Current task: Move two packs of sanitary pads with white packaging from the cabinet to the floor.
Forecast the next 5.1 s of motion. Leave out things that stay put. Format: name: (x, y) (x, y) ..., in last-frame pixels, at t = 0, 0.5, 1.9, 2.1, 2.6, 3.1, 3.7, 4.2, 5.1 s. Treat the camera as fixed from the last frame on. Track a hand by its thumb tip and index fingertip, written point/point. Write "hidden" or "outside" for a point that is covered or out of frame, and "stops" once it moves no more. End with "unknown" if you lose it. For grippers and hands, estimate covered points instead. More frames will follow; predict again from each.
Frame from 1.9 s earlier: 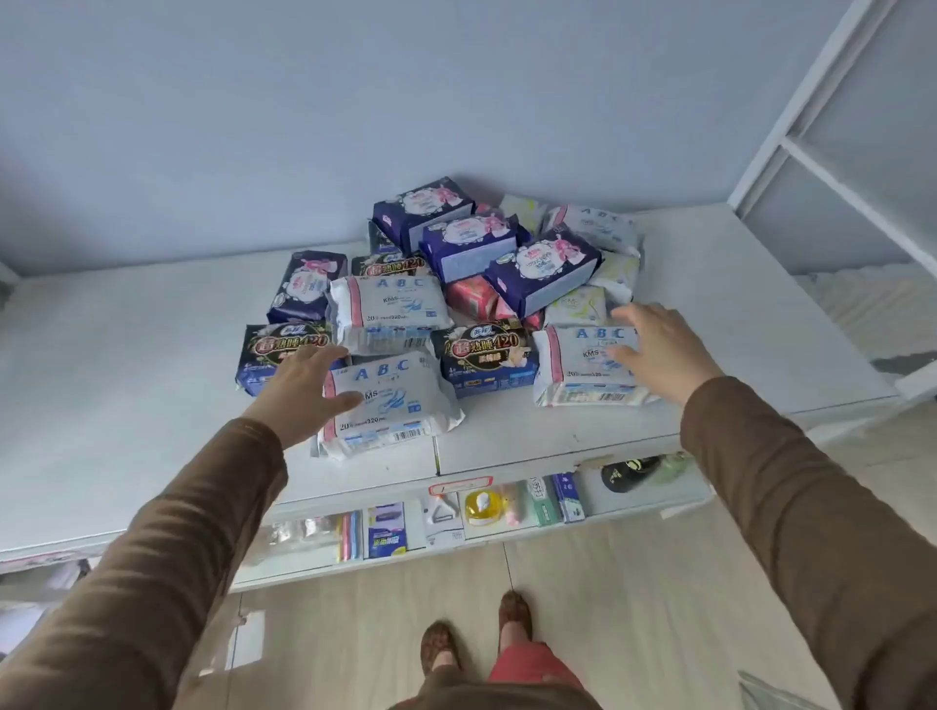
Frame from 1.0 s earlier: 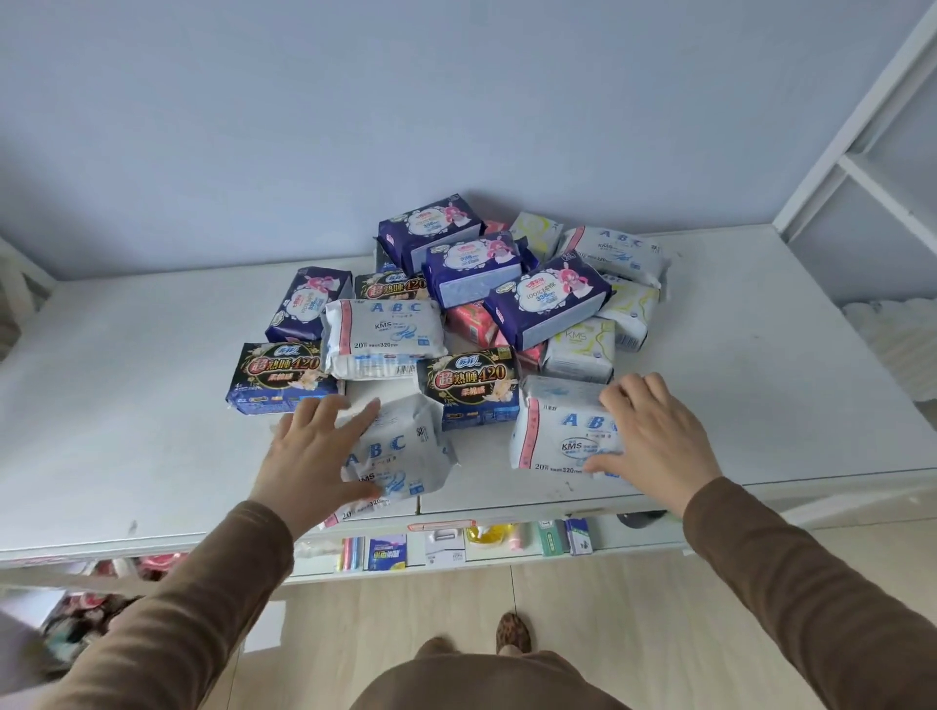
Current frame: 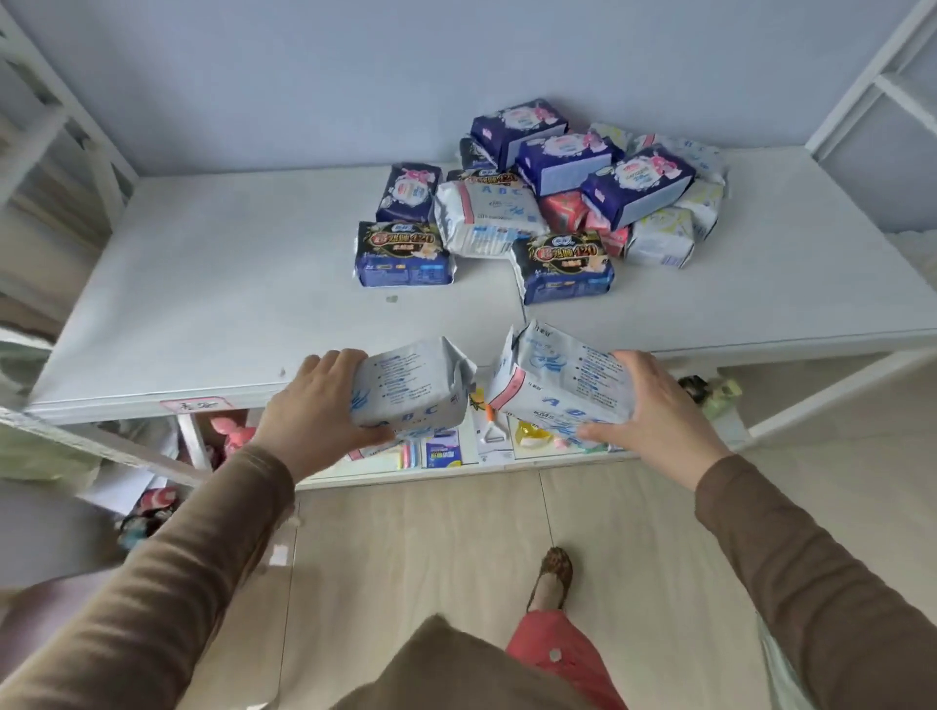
white ABC sanitary pad pack: (407, 388) (278, 566) (345, 534) (360, 523) (366, 513) stops
white ABC sanitary pad pack: (564, 384) (460, 533) (369, 577) (371, 567) (364, 548) (371, 541) stops
left hand: (395, 431)/(366, 362) (257, 619)/(235, 535) (332, 556)/(325, 523) (341, 544)/(342, 512) (336, 529)/(345, 492) (324, 559)/(329, 529) (316, 555)/(317, 516) (404, 470)/(404, 423) (477, 223)/(461, 184)
right hand: (577, 433)/(602, 364) (477, 592)/(500, 499) (382, 597)/(382, 559) (383, 583)/(383, 550) (391, 558)/(381, 535) (381, 561)/(379, 534) (393, 549)/(405, 518) (494, 464)/(503, 435) (609, 235)/(614, 211)

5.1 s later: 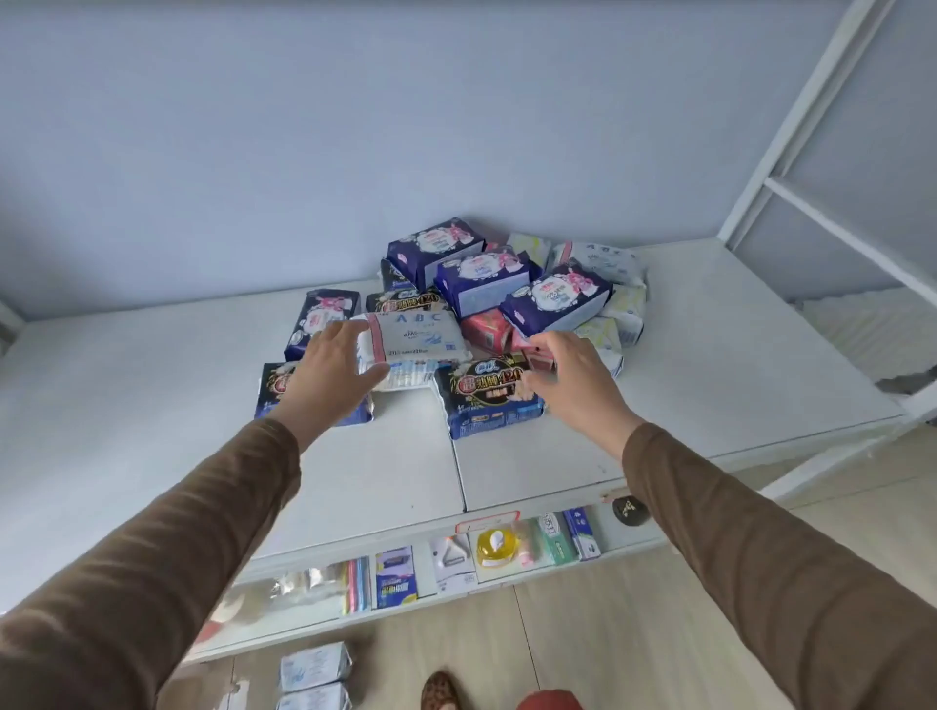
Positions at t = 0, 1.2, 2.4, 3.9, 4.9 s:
white ABC sanitary pad pack: (413, 343) (451, 343) (444, 337) outside outside
white ABC sanitary pad pack: (603, 263) (604, 261) (613, 241) outside outside
left hand: (384, 367)/(365, 325) (455, 376)/(421, 331) (447, 363)/(416, 328) outside outside
right hand: (528, 371)/(531, 343) (600, 265)/(628, 253) (616, 274)/(642, 242) outside outside

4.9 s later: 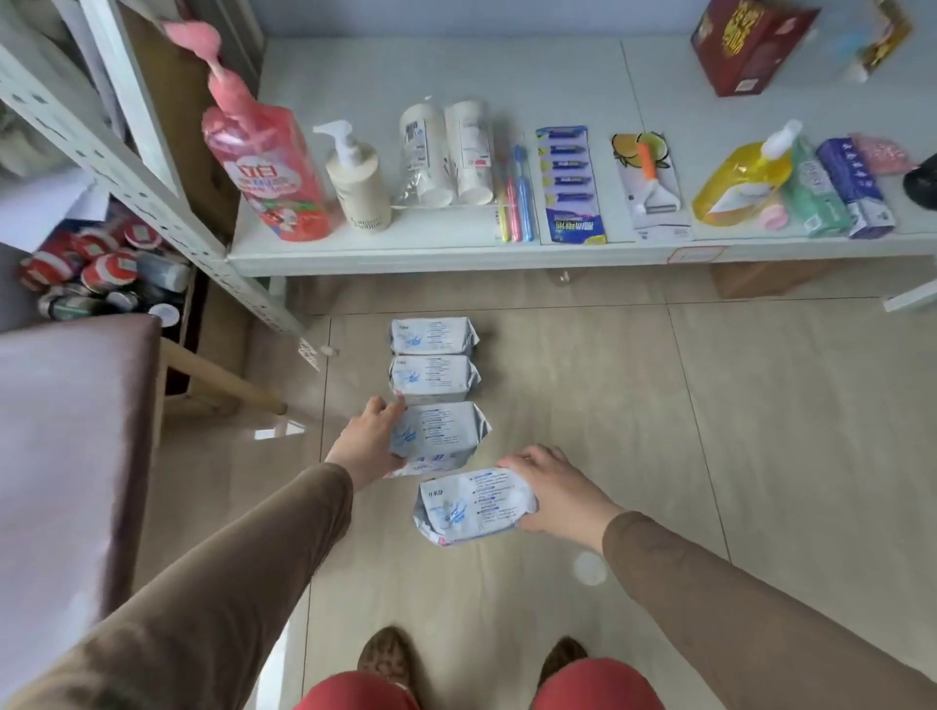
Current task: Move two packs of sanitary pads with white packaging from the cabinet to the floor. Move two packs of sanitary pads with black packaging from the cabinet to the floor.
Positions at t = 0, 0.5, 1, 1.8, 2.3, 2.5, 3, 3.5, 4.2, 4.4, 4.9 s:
white ABC sanitary pad pack: (436, 435) (440, 418) (436, 419) (450, 419) stops
white ABC sanitary pad pack: (473, 504) (448, 477) (436, 468) (445, 467) stops
left hand: (403, 463)/(403, 407) (411, 442)/(416, 395) (392, 444)/(397, 401) (604, 335)/(612, 219) unknown
right hand: (520, 517)/(499, 463) (487, 485)/(474, 455) (465, 490)/(472, 444) outside/(933, 251) unknown

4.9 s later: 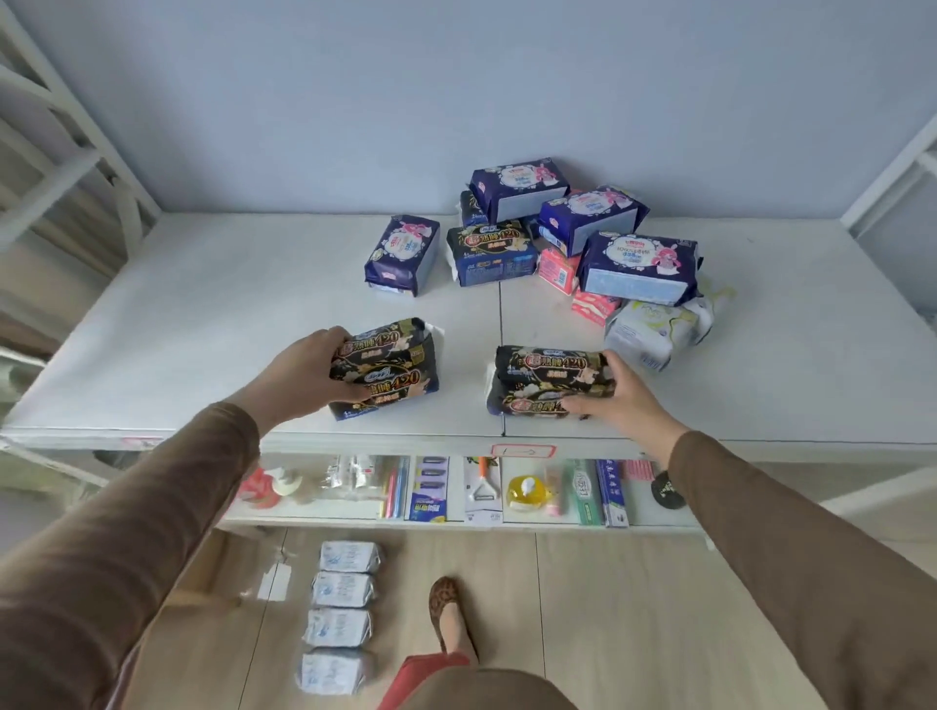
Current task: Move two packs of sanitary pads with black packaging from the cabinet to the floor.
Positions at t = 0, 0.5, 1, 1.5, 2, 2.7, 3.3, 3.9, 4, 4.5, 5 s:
black sanitary pad pack: (382, 367) (360, 527) (317, 591) (373, 600) (412, 565) (410, 555) stops
black sanitary pad pack: (550, 382) (529, 545) (429, 654) (423, 651) (424, 612) (409, 587) (413, 580) stops
left hand: (366, 393)/(355, 357) (337, 559)/(324, 506) (304, 607)/(296, 573) (353, 611)/(356, 582) (398, 573)/(400, 548) (394, 561)/(400, 532) (377, 594)/(382, 575) (396, 617)/(404, 580) (413, 606)/(421, 564) (480, 441)/(483, 400) (480, 308)/(477, 276)
right hand: (562, 409)/(576, 366) (545, 572)/(557, 518) (439, 680)/(462, 631) (438, 673)/(450, 645) (435, 628)/(445, 606) (420, 598)/(428, 577) (439, 612)/(448, 587) (467, 626)/(472, 591) (481, 619)/(488, 580) (544, 443)/(549, 410) (538, 280)/(538, 254)

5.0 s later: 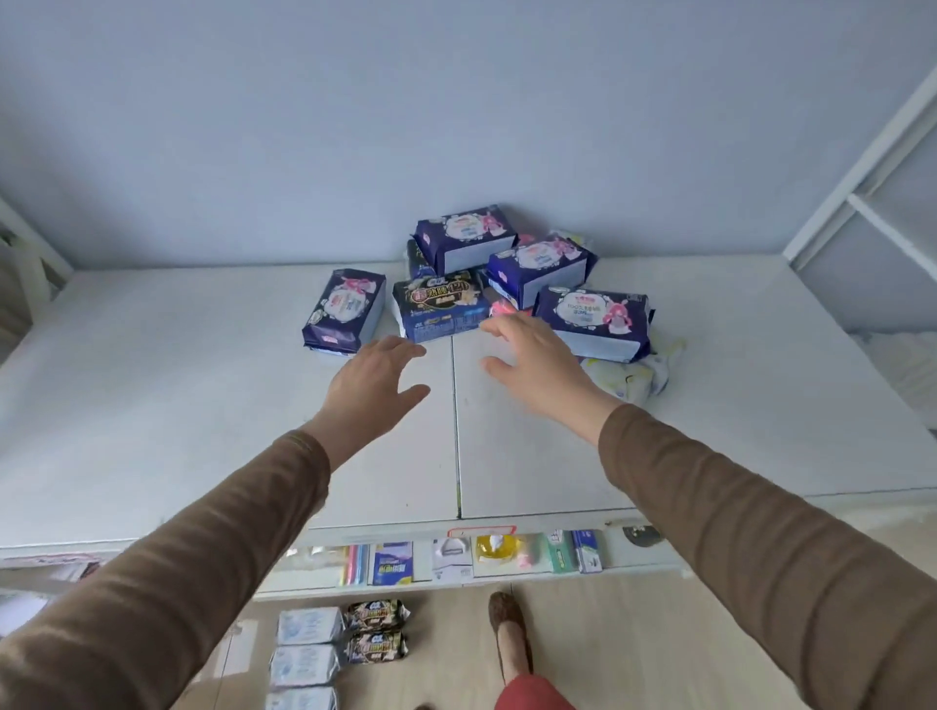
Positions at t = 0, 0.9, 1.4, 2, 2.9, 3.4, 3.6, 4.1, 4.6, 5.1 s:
black sanitary pad pack: (441, 305) (445, 307) (444, 326) (443, 359) (424, 352) (411, 357) (391, 375) (308, 513) outside outside
black sanitary pad pack: (417, 261) (417, 261) (417, 261) (417, 261) (444, 265) (432, 238) (426, 248) (463, 440) outside outside
purple sanitary pad pack: (466, 237) (464, 233) (455, 252) (431, 314) stops
left hand: (425, 385)/(421, 348) (430, 299)/(416, 276) (436, 333)/(423, 310) (437, 370)/(433, 333) (415, 365)/(409, 329) (400, 373)/(390, 343) (374, 390)/(364, 360) (283, 541)/(278, 491) outside outside
right hand: (485, 356)/(485, 324) (479, 238)/(465, 239) (482, 255)/(479, 216) (467, 287)/(456, 284) (453, 277)/(471, 246) (449, 252)/(458, 216) (442, 260)/(455, 221) (487, 462)/(492, 398) outside/(505, 694) outside

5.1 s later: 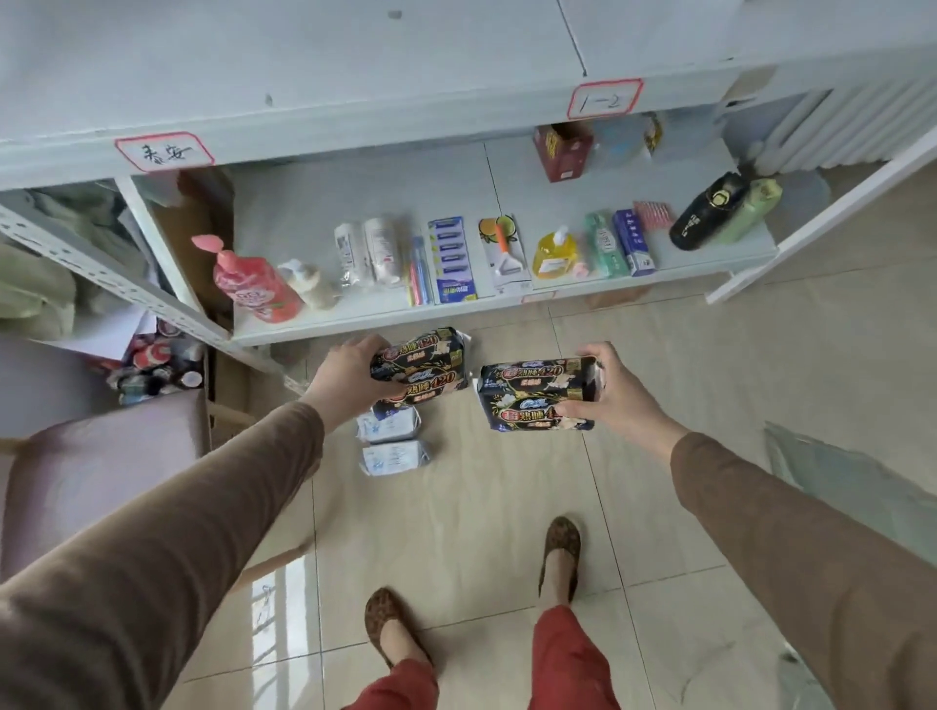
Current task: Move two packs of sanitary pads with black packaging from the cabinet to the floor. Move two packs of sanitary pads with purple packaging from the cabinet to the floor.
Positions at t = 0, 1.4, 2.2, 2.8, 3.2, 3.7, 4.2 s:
black sanitary pad pack: (419, 367) (450, 400) stops
black sanitary pad pack: (537, 394) (472, 434) (452, 421) (456, 415) stops
left hand: (401, 392)/(391, 356) (441, 408)/(431, 386) (427, 415)/(426, 401) (436, 447)/(432, 430) (495, 390)/(489, 361) (608, 153)/(594, 107) outside
right hand: (555, 409)/(574, 358) (481, 442)/(487, 424) (463, 429)/(472, 407) (502, 445)/(503, 422) (582, 380)/(580, 357) (709, 132)/(702, 104) outside

